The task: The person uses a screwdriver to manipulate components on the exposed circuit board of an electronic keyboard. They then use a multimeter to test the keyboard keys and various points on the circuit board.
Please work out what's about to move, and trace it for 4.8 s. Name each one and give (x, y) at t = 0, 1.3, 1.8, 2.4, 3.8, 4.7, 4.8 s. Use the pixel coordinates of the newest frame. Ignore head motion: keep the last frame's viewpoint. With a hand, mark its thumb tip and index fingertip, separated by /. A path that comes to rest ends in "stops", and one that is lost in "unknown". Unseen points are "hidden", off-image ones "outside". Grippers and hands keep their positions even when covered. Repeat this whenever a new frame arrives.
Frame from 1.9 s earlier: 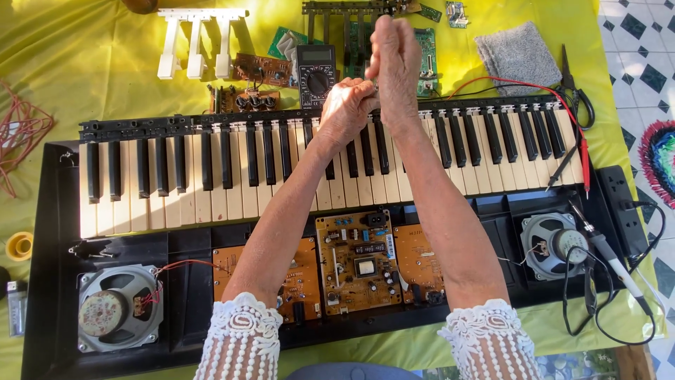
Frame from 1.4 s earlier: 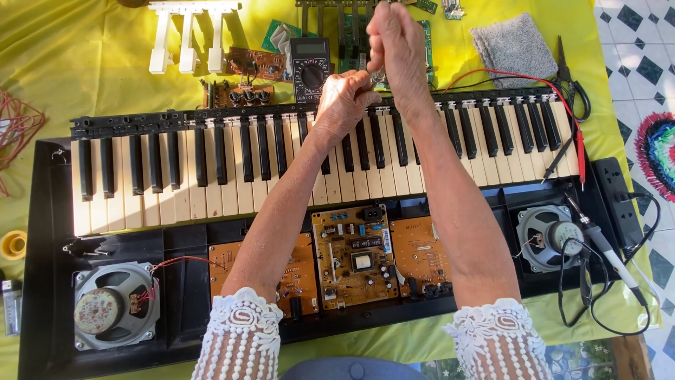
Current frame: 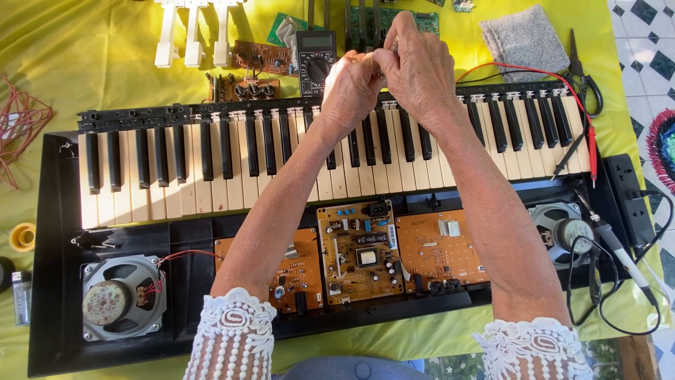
clear-handled tester screwdriver: (388, 53) hidden (389, 44) (376, 85) (377, 80) stops
left hand: (386, 70)/(379, 80) (386, 74)/(363, 91) (380, 78)/(360, 94) (365, 98)/(372, 94) (377, 93)/(384, 97) (376, 87)/(381, 81) (376, 87)/(379, 84)
right hand: (384, 47)/(393, 42) (385, 54)/(373, 40) (370, 42)/(379, 50) (391, 76)/(378, 70) (394, 71)/(377, 59) (371, 53)/(387, 51) (378, 53)/(387, 56)

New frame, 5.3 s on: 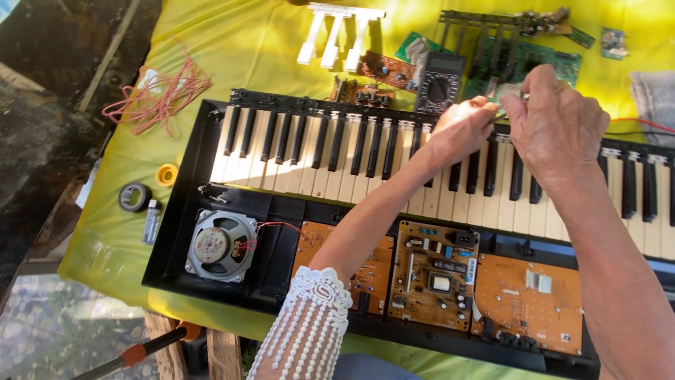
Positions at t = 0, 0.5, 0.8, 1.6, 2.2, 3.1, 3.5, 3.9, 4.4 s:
clear-handled tester screwdriver: (510, 103) (509, 105) (502, 110) (506, 104) (502, 108) (516, 115) (597, 187) (613, 206) (589, 208)
left hand: (489, 120)/(495, 115) (487, 120)/(488, 114) (485, 119)/(489, 116) (486, 120)/(486, 120) (488, 120)/(492, 113) (492, 120)/(490, 108) (488, 91)/(476, 103) (487, 107)/(485, 97) (482, 107)/(483, 108)
right hand: (503, 99)/(533, 93) (527, 105)/(513, 95) (517, 93)/(522, 98) (514, 105)/(510, 97) (514, 109)/(504, 103) (532, 108)/(534, 118) (608, 184)/(617, 189) (622, 211)/(643, 207) (574, 196)/(596, 204)

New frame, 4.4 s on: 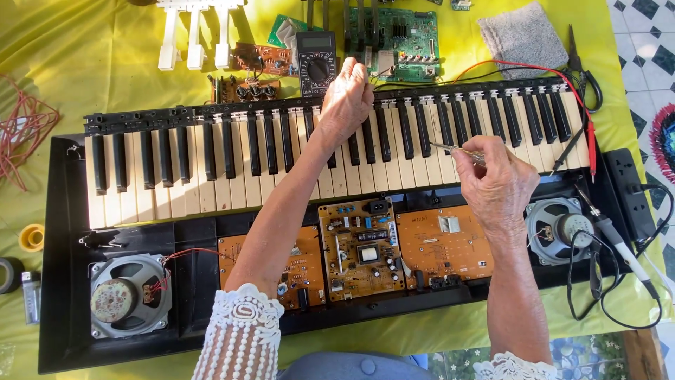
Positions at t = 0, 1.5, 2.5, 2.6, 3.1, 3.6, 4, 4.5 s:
clear-handled tester screwdriver: (466, 153) (475, 166) (472, 161) (478, 161) (468, 167) (491, 156) (475, 158) (476, 158)
tiny dark screw: hidden hidden (445, 147) (446, 148) (437, 149) (461, 137) (448, 140) (452, 136)
left hand: (362, 81)/(363, 82) (420, 115)/(419, 121) (441, 146)/(440, 157) (443, 150)/(443, 160) (433, 150)/(437, 155) (422, 153)/(428, 131) (402, 182)/(393, 128) (401, 184)/(394, 129)
right hand: (453, 146)/(470, 149) (532, 131)/(496, 150) (455, 141)/(452, 145) (455, 141)/(458, 141) (442, 148)/(444, 146) (470, 137)/(467, 136) (453, 139)/(454, 138) (458, 136)/(458, 134)

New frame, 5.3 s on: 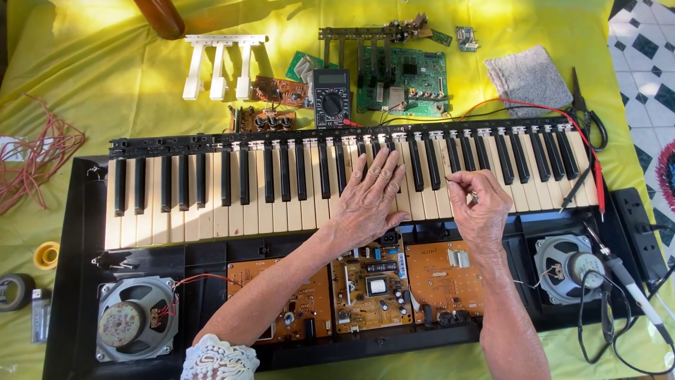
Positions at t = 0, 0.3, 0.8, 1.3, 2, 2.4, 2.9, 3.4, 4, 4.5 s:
clear-handled tester screwdriver: (471, 198) (473, 199) (472, 199) (471, 201) (467, 184) (458, 174) (449, 164) (441, 155) (442, 151) (446, 146)
tiny dark screw: (446, 178) (446, 178) (448, 179) (449, 179) (438, 169) (388, 124) hidden hidden hidden hidden
left hand: (410, 219)/(404, 167) (412, 208)/(399, 158) (354, 150)/(361, 131) (361, 152)/(359, 131) (408, 205)/(403, 167) (406, 201)/(402, 168) stops
right hand: (452, 180)/(453, 178) (453, 179)/(454, 177) (454, 178)/(454, 177) (452, 180)/(452, 179) (444, 168)/(442, 167) (394, 127)/(393, 126) (390, 126)/(384, 123) (387, 126)/(383, 124) (385, 126)/(390, 125) (388, 133)/(391, 126)

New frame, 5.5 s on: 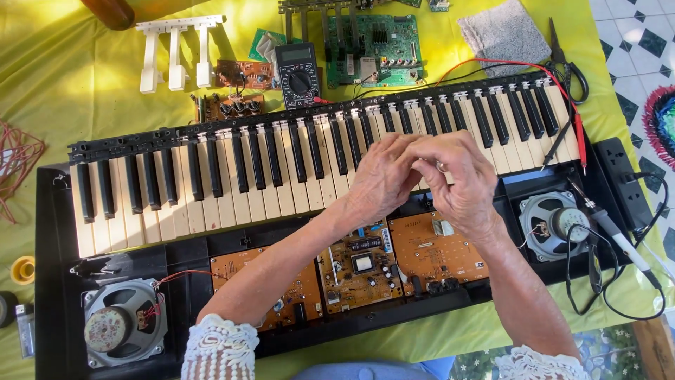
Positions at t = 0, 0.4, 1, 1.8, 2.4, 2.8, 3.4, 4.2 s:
clear-handled tester screwdriver: (439, 167) (423, 126) (382, 97) (380, 96) (369, 81) (354, 76) (363, 81) (360, 80)
left hand: (423, 170)/(427, 145) (405, 138)/(402, 133) (341, 117)/(346, 108) (343, 120)/(348, 110) (335, 117)/(345, 108) stops
right hand: (414, 158)/(416, 152) (421, 128)/(422, 117) (374, 100)/(378, 90) (374, 100)/(378, 89) (379, 74)/(380, 69) (349, 70)/(349, 54) (366, 71)/(372, 58) (368, 71)/(362, 56)

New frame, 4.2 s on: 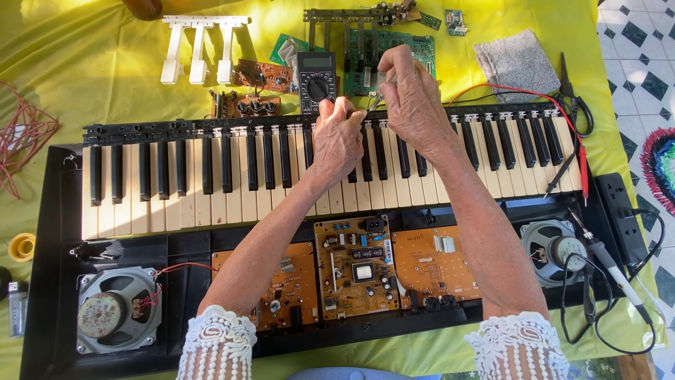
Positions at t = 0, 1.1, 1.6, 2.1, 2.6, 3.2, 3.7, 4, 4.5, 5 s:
left hand: (346, 124)/(358, 122) (370, 105)/(363, 114) (373, 101)/(362, 121) (377, 104)/(363, 118) (364, 113)/(368, 119) (371, 110)/(366, 117) (375, 107)/(375, 109) (371, 106)/(365, 115) (349, 113)/(361, 117) (348, 113)/(366, 114)
right hand: (389, 85)/(386, 70) (381, 85)/(386, 76) (372, 78)/(380, 71) (377, 69)/(374, 63) (383, 76)/(382, 71) (387, 76)/(398, 65) (380, 76)/(384, 62) (366, 82)/(374, 65) (378, 73)/(389, 73) (379, 77)/(388, 77)

